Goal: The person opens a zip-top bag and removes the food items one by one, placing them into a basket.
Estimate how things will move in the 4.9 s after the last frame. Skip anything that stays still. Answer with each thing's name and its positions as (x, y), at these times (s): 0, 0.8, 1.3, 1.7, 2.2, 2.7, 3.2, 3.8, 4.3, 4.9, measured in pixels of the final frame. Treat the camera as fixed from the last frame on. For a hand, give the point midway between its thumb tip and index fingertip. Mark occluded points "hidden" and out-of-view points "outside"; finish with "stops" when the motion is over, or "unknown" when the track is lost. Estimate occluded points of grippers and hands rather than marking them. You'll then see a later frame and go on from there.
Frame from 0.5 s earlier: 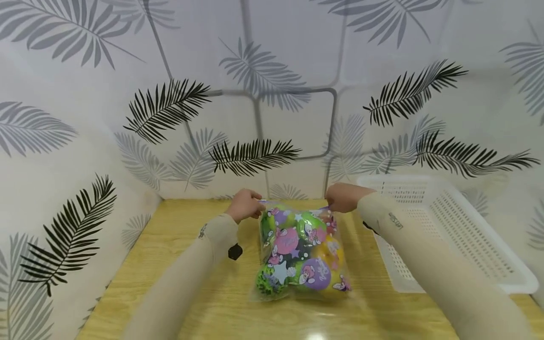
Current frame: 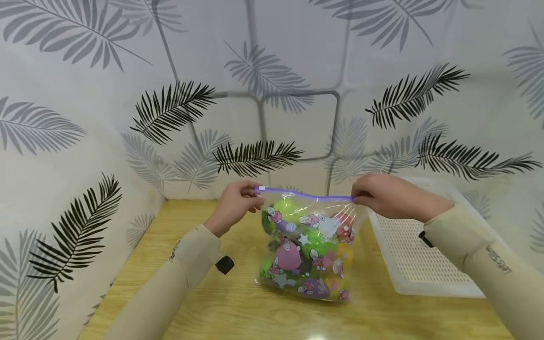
green pear: (286, 208) (293, 218) (293, 218) (293, 217) (293, 217) (290, 217) (289, 226) (290, 227) (286, 229) (336, 187)
small red fruit: (344, 231) (345, 222) (346, 221) (347, 221) (348, 221) (340, 223) (337, 221) hidden hidden (335, 219)
white radish with green leaves: hidden (316, 213) (317, 213) (318, 213) (318, 213) (315, 215) (311, 217) hidden hidden (301, 222)
left hand: (266, 192) (265, 196) (268, 197) (267, 198) (263, 196) (257, 196) (285, 217) (292, 224) (289, 219) (290, 225)
right hand: (348, 200) (335, 198) (272, 199) (282, 197) (333, 201) (364, 200) (358, 201) (299, 206) (284, 219) (334, 183)

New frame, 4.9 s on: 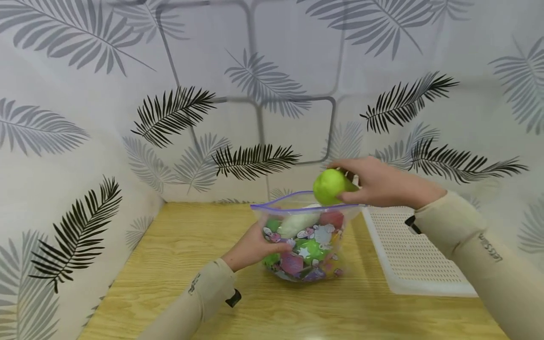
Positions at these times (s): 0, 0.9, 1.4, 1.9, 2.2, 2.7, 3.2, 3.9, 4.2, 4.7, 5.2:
green pear: (332, 187) (411, 239) (428, 247) stops
small red fruit: (332, 220) (332, 220) (333, 220) (330, 219) (328, 217) (324, 215) (385, 192) (402, 256) stops
right hand: (330, 185) (398, 221) (322, 197) (323, 216) (325, 217) (319, 212) (372, 189) (385, 229) (355, 196) (314, 212) (314, 215)

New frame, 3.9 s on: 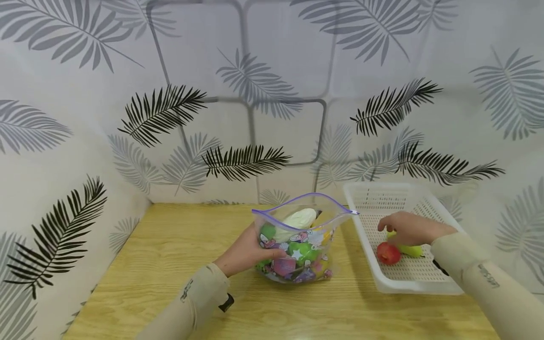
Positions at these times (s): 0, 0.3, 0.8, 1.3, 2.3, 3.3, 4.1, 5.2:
white radish with green leaves: (298, 221) (300, 221) (299, 223) (297, 225) (398, 190) (412, 232) stops
long dark eggplant: hidden hidden hidden hidden (295, 225) (295, 225) (285, 231) (280, 234)
right hand: (373, 229) (345, 197) (305, 213) (305, 215) (404, 191) unknown

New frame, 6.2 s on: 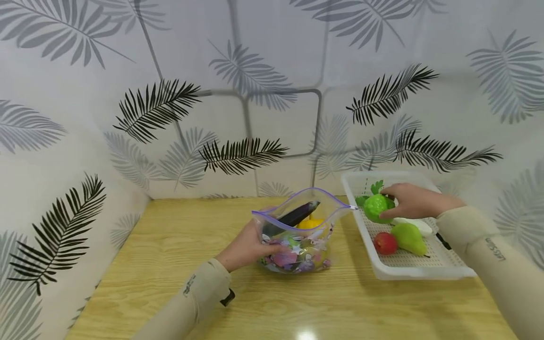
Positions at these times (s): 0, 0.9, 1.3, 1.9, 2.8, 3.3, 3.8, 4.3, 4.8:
printed clear zip-top bag: (298, 234) (298, 235) (297, 236) (296, 241) (297, 243) (297, 247) (300, 244) stops
round green cabbage: (378, 208) (376, 224) stops
yellow bell pepper: (311, 226) (309, 227) (310, 226) (307, 228) (307, 233) (302, 229) (340, 209) (393, 228) (397, 258)
long dark eggplant: (293, 217) (292, 218) (293, 218) (286, 222) (286, 225) (281, 225) (294, 220) stops
left hand: (291, 225) (289, 228) (289, 229) (287, 233) stops
right hand: (370, 203) (361, 201) (320, 205) (307, 221) (307, 227) (302, 221) (340, 204) (385, 222) (389, 245)

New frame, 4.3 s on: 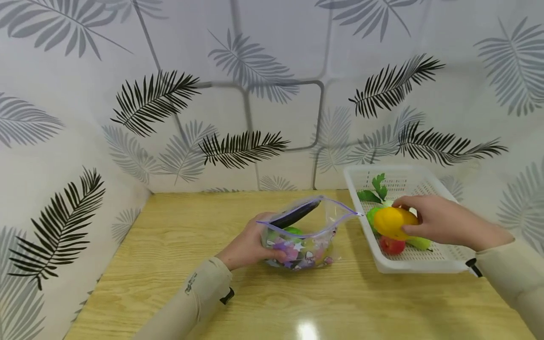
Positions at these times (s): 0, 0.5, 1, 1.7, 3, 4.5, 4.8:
yellow bell pepper: (395, 223) (399, 252) stops
long dark eggplant: (294, 215) (294, 217) (295, 217) (298, 221) hidden (384, 209) (413, 205)
left hand: (288, 231) (287, 231) (288, 230) (284, 232) (282, 233) (287, 244) (289, 244)
right hand: (387, 216) (390, 240) (348, 219) (309, 211) unknown

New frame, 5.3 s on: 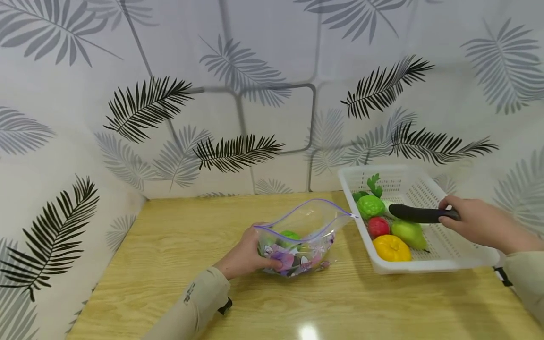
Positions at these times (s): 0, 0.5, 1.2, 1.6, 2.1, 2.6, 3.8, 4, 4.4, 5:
long dark eggplant: (422, 214) (410, 220) (406, 226) (383, 224) stops
dark avocado: hidden hidden hidden hidden hidden hidden (292, 251) (293, 247) (307, 227) (405, 228)
right hand: (425, 211) (420, 219) (407, 223) (390, 223) (318, 215) (294, 233) (289, 252) (289, 248) (306, 224) (395, 223)

